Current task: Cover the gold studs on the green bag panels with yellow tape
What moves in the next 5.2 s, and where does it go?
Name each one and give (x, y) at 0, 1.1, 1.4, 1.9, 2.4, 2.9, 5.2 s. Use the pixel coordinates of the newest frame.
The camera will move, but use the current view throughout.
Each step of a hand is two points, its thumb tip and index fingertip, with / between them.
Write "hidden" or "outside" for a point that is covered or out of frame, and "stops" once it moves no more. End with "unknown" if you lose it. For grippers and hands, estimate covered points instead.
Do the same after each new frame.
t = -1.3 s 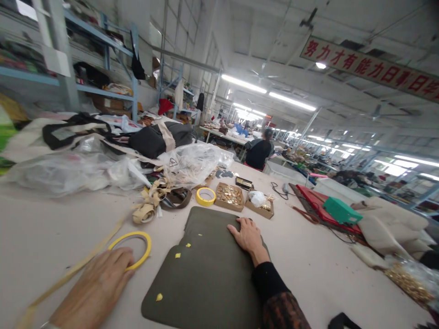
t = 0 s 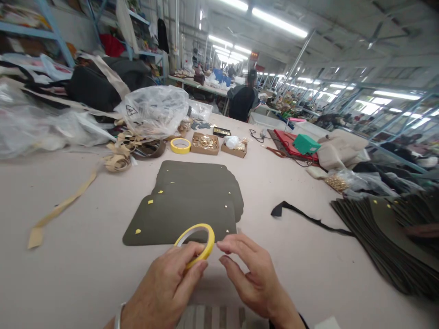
thin yellow tape roll: (194, 245) (195, 235) (201, 228) (191, 218) (190, 219) (190, 217) (193, 220)
left hand: (208, 265)/(207, 270) (211, 246)/(216, 252) (219, 240)/(222, 248) (202, 235)/(205, 238) (200, 235)/(204, 240) (200, 233)/(207, 234) (208, 234)/(207, 237)
right hand: (227, 258)/(217, 249) (226, 246)/(221, 251) (228, 224)/(229, 230) (228, 230)/(229, 236) (231, 228)/(230, 216) (228, 229)/(227, 237) (228, 217)/(227, 224)

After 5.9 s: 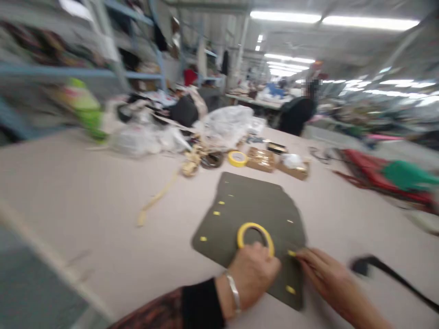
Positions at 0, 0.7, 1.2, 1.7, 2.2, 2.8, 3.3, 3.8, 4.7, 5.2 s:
thin yellow tape roll: (255, 242) (259, 240) (276, 248) (272, 251) (275, 244) (265, 245) (266, 236) (261, 228) (257, 237) (265, 240)
left hand: (262, 264)/(258, 260) (267, 261)/(273, 270) (291, 267)/(295, 244) (291, 275)/(295, 283) (291, 270)/(294, 277) (277, 271)/(280, 277) (279, 259)/(282, 263) (273, 249)/(274, 253) (268, 256)/(273, 261) (281, 256)/(283, 261)
right hand: (273, 249)/(268, 253) (299, 252)/(297, 261) (309, 276)/(299, 263) (308, 285)/(299, 285) (306, 254)/(306, 260) (303, 251)/(299, 254) (311, 245)/(305, 240) (318, 241)/(309, 238) (305, 269)/(299, 270) (302, 279)/(300, 284)

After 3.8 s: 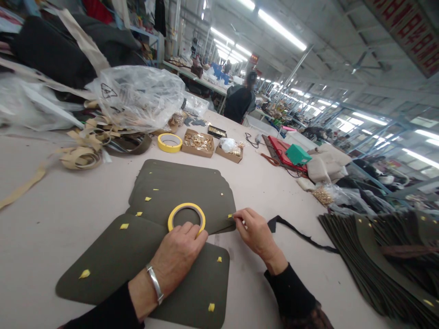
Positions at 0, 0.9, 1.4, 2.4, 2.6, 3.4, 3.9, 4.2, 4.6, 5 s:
thin yellow tape roll: (187, 221) (181, 233) (185, 237) (196, 239) (194, 238) (190, 240) (189, 240) (189, 240) (191, 234) (196, 243)
left hand: (198, 241)/(200, 244) (192, 250)/(197, 253) (202, 248)/(205, 252) (206, 261)/(222, 242) (209, 261)/(216, 259) (202, 264)/(205, 266) (200, 262)/(204, 267) (199, 263)/(205, 268) (203, 254)/(214, 249) (211, 261)/(218, 233)
right hand: (238, 218)/(232, 217) (227, 248)/(222, 250) (224, 258)/(222, 263) (222, 263)/(212, 265) (223, 261)/(216, 266) (225, 242)/(224, 249) (227, 240)/(226, 227) (225, 248)/(219, 253) (225, 243)/(222, 250) (221, 262)/(212, 258)

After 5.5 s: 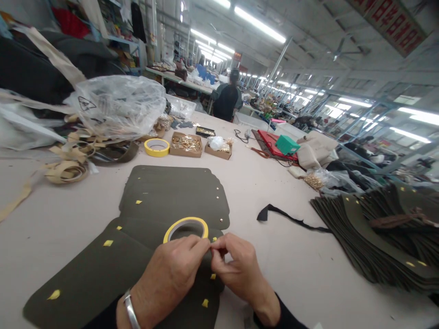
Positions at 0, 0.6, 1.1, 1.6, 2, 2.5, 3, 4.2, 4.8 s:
thin yellow tape roll: (186, 235) (188, 226) (188, 227) (177, 213) (187, 222) (189, 224) (198, 215) (188, 216) (192, 212)
left hand: (204, 251)/(207, 256) (199, 245)/(203, 247) (199, 246)/(203, 249) (190, 227)/(196, 226) (201, 235)/(208, 213) (203, 237)/(209, 237) (210, 230)/(212, 236) (200, 227)/(203, 231) (204, 225)/(213, 207)
right hand: (216, 251)/(211, 254) (224, 218)/(223, 224) (228, 216)/(225, 214) (224, 218)/(221, 226) (217, 229)/(209, 225) (215, 238)/(208, 242) (217, 217)/(219, 221) (220, 211)/(217, 214) (219, 222)/(213, 218)

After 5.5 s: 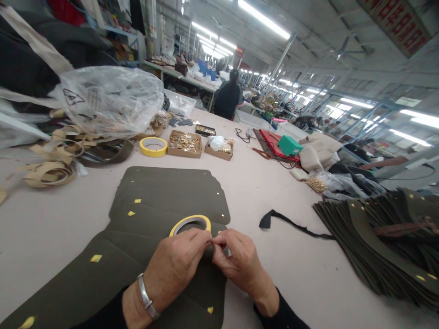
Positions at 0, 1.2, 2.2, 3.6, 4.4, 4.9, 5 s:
thin yellow tape roll: (190, 230) (188, 223) (190, 221) (185, 217) (184, 215) (184, 216) (185, 219)
left hand: (206, 241)/(210, 244) (200, 241)/(202, 244) (202, 236)/(212, 224) (196, 234)/(201, 235) (197, 228)/(199, 232) (195, 227)/(206, 218) (197, 230)/(208, 212)
right hand: (219, 245)/(212, 248) (229, 211)/(229, 202) (224, 228)/(217, 225) (222, 215)/(222, 221) (223, 218)/(219, 221) (223, 233)/(218, 235) (223, 227)/(216, 224)

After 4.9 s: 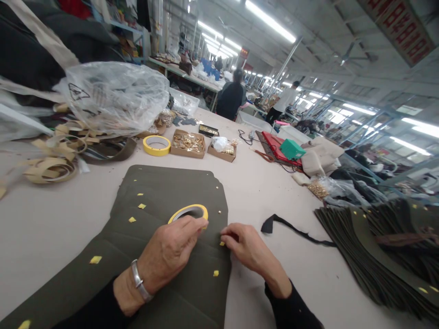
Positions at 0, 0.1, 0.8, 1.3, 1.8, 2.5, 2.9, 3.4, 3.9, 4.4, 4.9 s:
thin yellow tape roll: (188, 219) (189, 222) (190, 226) (186, 212) (190, 208) (190, 208) (192, 214) (192, 221) (191, 210) (194, 207) (189, 216)
left hand: (199, 231)/(210, 221) (201, 234)/(213, 216) (205, 238)/(210, 242) (201, 226)/(204, 228) (199, 226)/(203, 227) (201, 222)/(209, 216) (206, 226)/(209, 205) (206, 234)/(211, 233) (208, 224)/(208, 230) (206, 223)/(206, 225) (204, 232)/(206, 235)
right hand: (226, 237)/(221, 239) (226, 232)/(220, 228) (219, 242)/(214, 246) (223, 212)/(223, 215) (221, 212)/(219, 211) (223, 211)/(220, 218) (219, 222)/(213, 218) (218, 235)/(211, 240) (216, 220)/(215, 222) (220, 211)/(220, 212) (223, 236)/(222, 240)

